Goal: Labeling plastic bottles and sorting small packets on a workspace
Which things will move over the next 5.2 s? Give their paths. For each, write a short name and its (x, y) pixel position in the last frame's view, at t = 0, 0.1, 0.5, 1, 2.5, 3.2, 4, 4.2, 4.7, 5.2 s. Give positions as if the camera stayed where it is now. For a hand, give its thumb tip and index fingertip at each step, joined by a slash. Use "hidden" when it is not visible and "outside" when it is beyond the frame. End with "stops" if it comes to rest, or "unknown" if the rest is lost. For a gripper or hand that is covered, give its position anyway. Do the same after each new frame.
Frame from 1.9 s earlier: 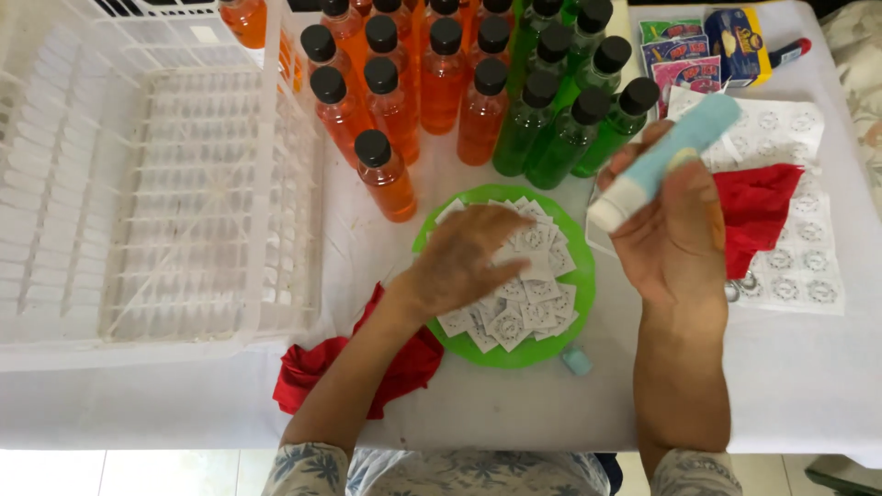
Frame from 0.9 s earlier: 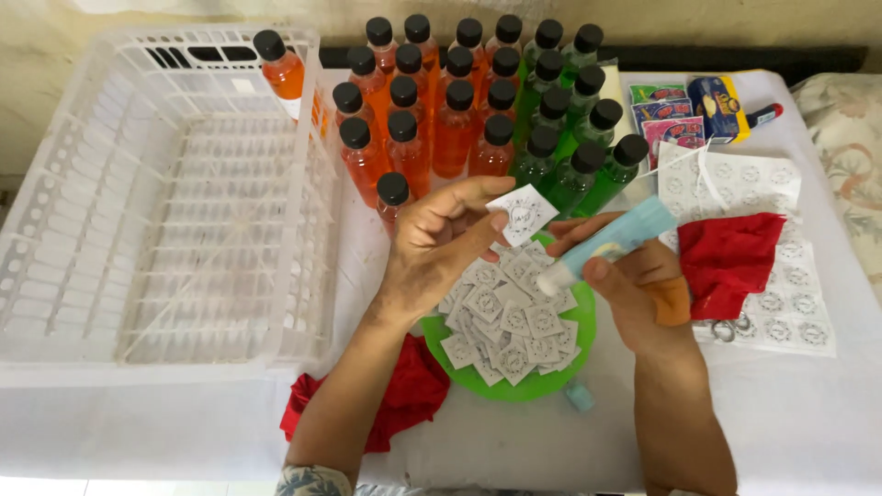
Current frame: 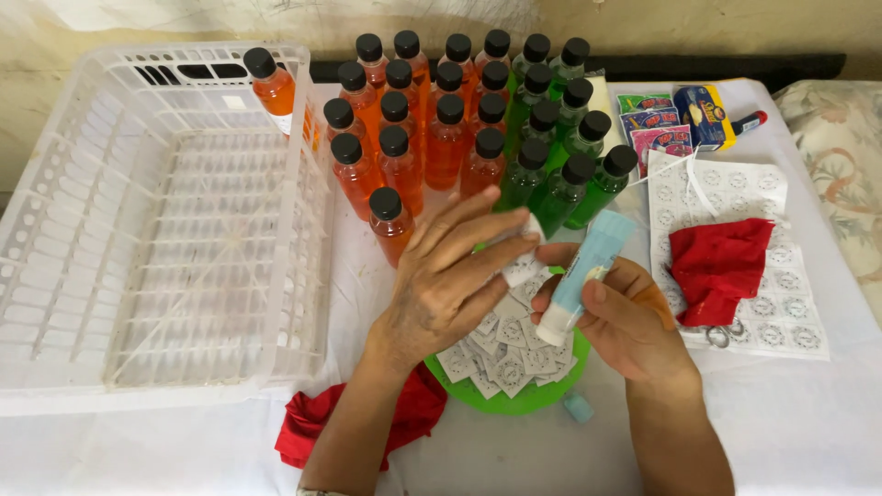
light blue glue stick: (584, 276) (584, 277) (648, 299) (613, 288) (585, 283) (654, 243) (587, 277) (581, 273) (568, 274) (556, 282)
white printed paper label: (521, 256) (519, 256) (525, 246) (526, 242) (544, 226) (516, 226) (522, 227) (519, 225) (509, 217) (518, 217)
left hand: (509, 264)/(527, 237) (504, 256)/(519, 233) (511, 247)/(534, 233) (517, 240)/(540, 224) (517, 244)/(544, 223) (500, 236)/(521, 211) (510, 236)/(532, 213) (506, 230)/(526, 210) (497, 227)/(514, 205) (483, 227)/(518, 202)
right hand: (589, 285)/(548, 257) (590, 289)/(553, 257) (594, 309)/(641, 272) (562, 283)/(603, 265) (542, 269)/(575, 258) (602, 239)/(631, 223) (540, 263)/(573, 252) (539, 263)/(568, 251) (531, 263)/(555, 252) (516, 269)/(539, 256)

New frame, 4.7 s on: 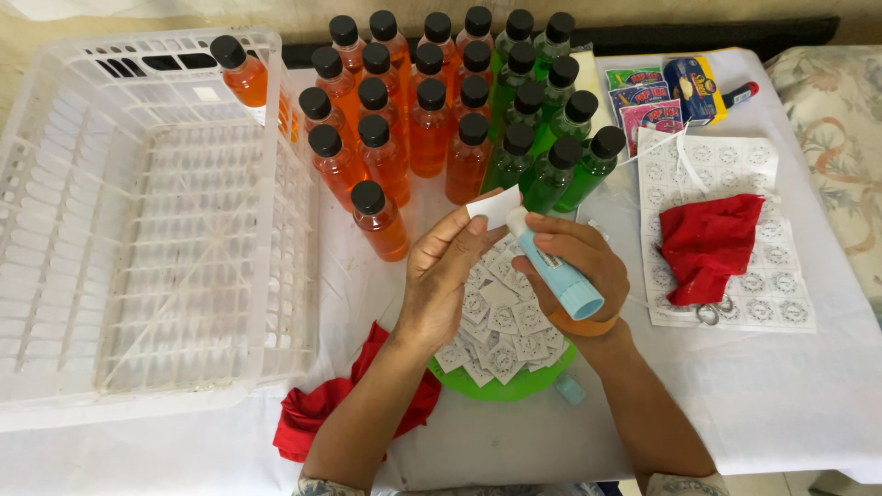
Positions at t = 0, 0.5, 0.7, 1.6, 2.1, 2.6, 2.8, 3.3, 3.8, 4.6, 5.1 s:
light blue glue stick: (554, 265) (543, 273) (542, 274) (567, 272) (550, 267) (532, 268) (529, 265) (573, 260) (575, 244) (571, 269) (571, 250)
white printed paper label: (493, 208) (502, 208) (510, 210) (531, 219) (519, 212) (505, 211) (495, 211) (495, 207) (511, 214) (495, 212) (516, 214)
left hand: (481, 219)/(498, 196) (466, 221)/(502, 193) (447, 221)/(508, 192) (475, 234)/(524, 207) (449, 228)/(513, 195) (482, 223)/(505, 194) (475, 211)/(499, 189) (474, 213)/(498, 190) (491, 223)/(515, 200) (475, 214)/(502, 188) (491, 230)/(512, 205)
right hand: (517, 254)/(540, 242) (503, 261)/(525, 247) (502, 263)/(525, 249) (522, 259)/(548, 243) (506, 260)/(532, 242) (495, 260)/(513, 244) (495, 258)/(512, 242) (536, 250)/(559, 232) (538, 234)/(564, 217) (538, 258)/(563, 240) (535, 240)/(558, 218)

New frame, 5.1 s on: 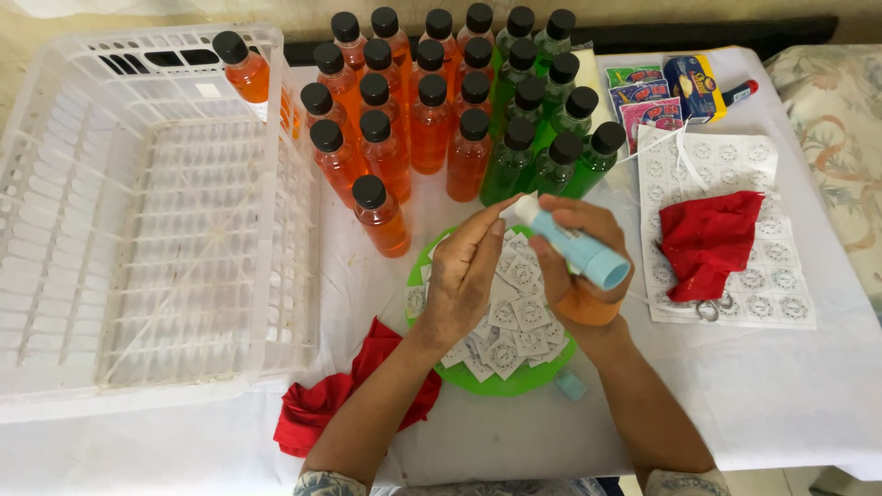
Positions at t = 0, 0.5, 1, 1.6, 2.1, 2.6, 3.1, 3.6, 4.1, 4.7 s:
light blue glue stick: (572, 244) (582, 248) (555, 252) (544, 250) (531, 256) (553, 233) (505, 256) (507, 281) stops
white printed paper label: (517, 208) (504, 210) (501, 210) (516, 212) (509, 212) (491, 212) (464, 218) (488, 260) (510, 285) (513, 280)
left hand: (492, 224)/(513, 200) (482, 211)/(505, 191) (480, 205)/(502, 186) (468, 222)/(514, 184) (464, 216)/(506, 178) (473, 203)/(495, 184) (442, 202)/(469, 179) (488, 243)/(487, 169) (513, 268)/(518, 193) (513, 263)/(517, 191)
right hand: (536, 234)/(559, 211) (543, 235)/(573, 222) (522, 245)/(541, 229) (512, 240)/(532, 225) (498, 249)/(514, 227) (523, 224)/(536, 206) (503, 271)/(515, 249) (520, 242)/(517, 211) (526, 279)/(517, 241) (531, 275)/(532, 257)

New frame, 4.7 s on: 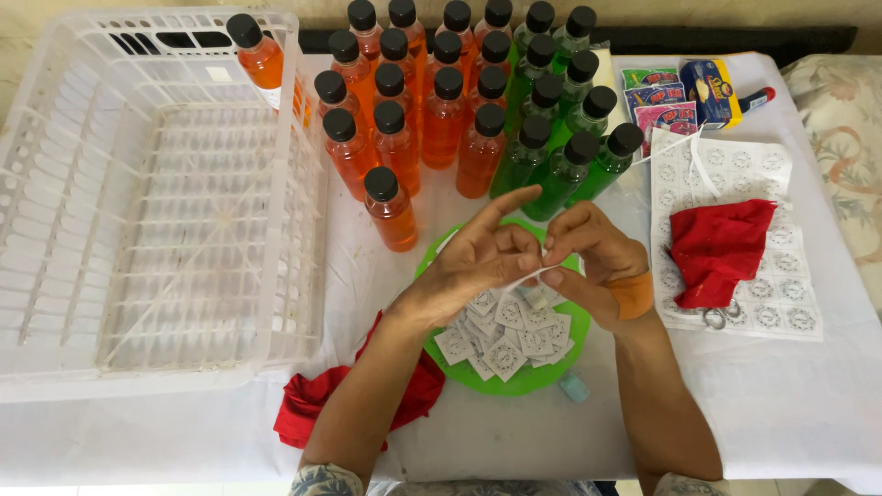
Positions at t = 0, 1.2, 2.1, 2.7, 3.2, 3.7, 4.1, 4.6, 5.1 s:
white printed paper label: (528, 278) (600, 284) (590, 260) (521, 254) (523, 249) (570, 276) (542, 253) stops
black-capped bottle of orange liquid: (391, 211) (395, 207) (490, 223) (511, 216) (516, 215) (500, 209) (517, 216) stops
left hand: (531, 261)/(536, 188) (406, 239)/(390, 188) (473, 229)/(508, 195) (486, 223)/(507, 167) (503, 230)/(508, 167) (487, 217)/(497, 157) (498, 224)/(506, 165) (520, 237)/(516, 165) (527, 242)/(516, 169)
right hand: (546, 274)/(547, 255) (619, 295)/(632, 270) (587, 263)/(615, 251) (536, 265)/(555, 236) (534, 264)/(555, 232) (559, 265)/(571, 235) (542, 261)/(587, 201) (539, 260)/(606, 194) (534, 261)/(605, 195)

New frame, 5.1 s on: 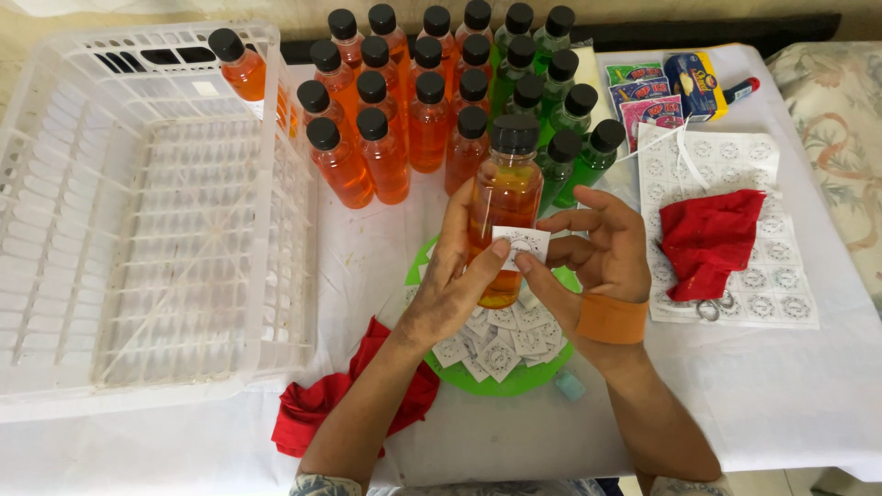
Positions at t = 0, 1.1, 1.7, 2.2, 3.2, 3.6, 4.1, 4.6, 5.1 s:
white printed paper label: (520, 248) (505, 259) (523, 273) (505, 260) (537, 266) (538, 271) (518, 274) (495, 264) (517, 262)
black-capped bottle of orange liquid: (504, 216) (502, 227) (523, 236) (501, 227) (530, 230) (534, 234) (518, 235) (491, 228) (509, 226)
left hand: (508, 242)/(496, 170) (493, 251)/(495, 173) (514, 266)/(518, 185) (478, 234)/(493, 175) (503, 258)/(508, 179) (518, 261)/(513, 185) (500, 246)/(505, 183) (463, 233)/(480, 175) (475, 241)/(489, 171)
right hand: (519, 261)/(585, 192) (509, 270)/(569, 180) (550, 245)/(567, 174) (520, 264)/(555, 170) (512, 265)/(567, 172) (524, 256)/(560, 178) (548, 250)/(561, 172) (510, 284)/(549, 174) (505, 288)/(555, 174)

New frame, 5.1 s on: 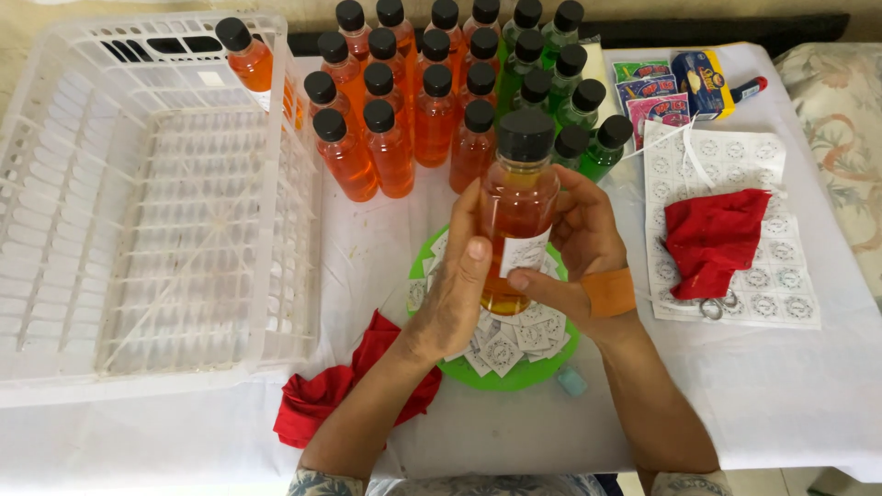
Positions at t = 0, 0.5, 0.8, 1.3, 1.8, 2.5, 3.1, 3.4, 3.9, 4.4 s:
white printed paper label: (524, 255) (529, 256) (517, 260) (517, 272) (523, 268) (516, 265) (518, 247) (537, 246) (538, 268) (517, 252)
black-capped bottle of orange liquid: (515, 219) (518, 220) (509, 222) (517, 233) (520, 229) (519, 230) (511, 216) (525, 215) (542, 227) (517, 225)
left hand: (484, 232)/(497, 163) (501, 241)/(494, 172) (488, 239)/(493, 174) (492, 244)/(506, 176) (493, 241)/(506, 180) (487, 231)/(508, 179) (475, 227)/(500, 162) (498, 253)/(497, 172) (517, 257)/(517, 182) (496, 224)/(511, 173)
right hand: (510, 281)/(562, 167) (505, 283)/(567, 171) (513, 283)/(565, 169) (537, 265)/(572, 168) (504, 287)/(567, 172) (540, 251)/(565, 167) (503, 278)/(554, 168) (501, 275)/(558, 165) (531, 247)/(561, 165) (537, 244)/(558, 161)

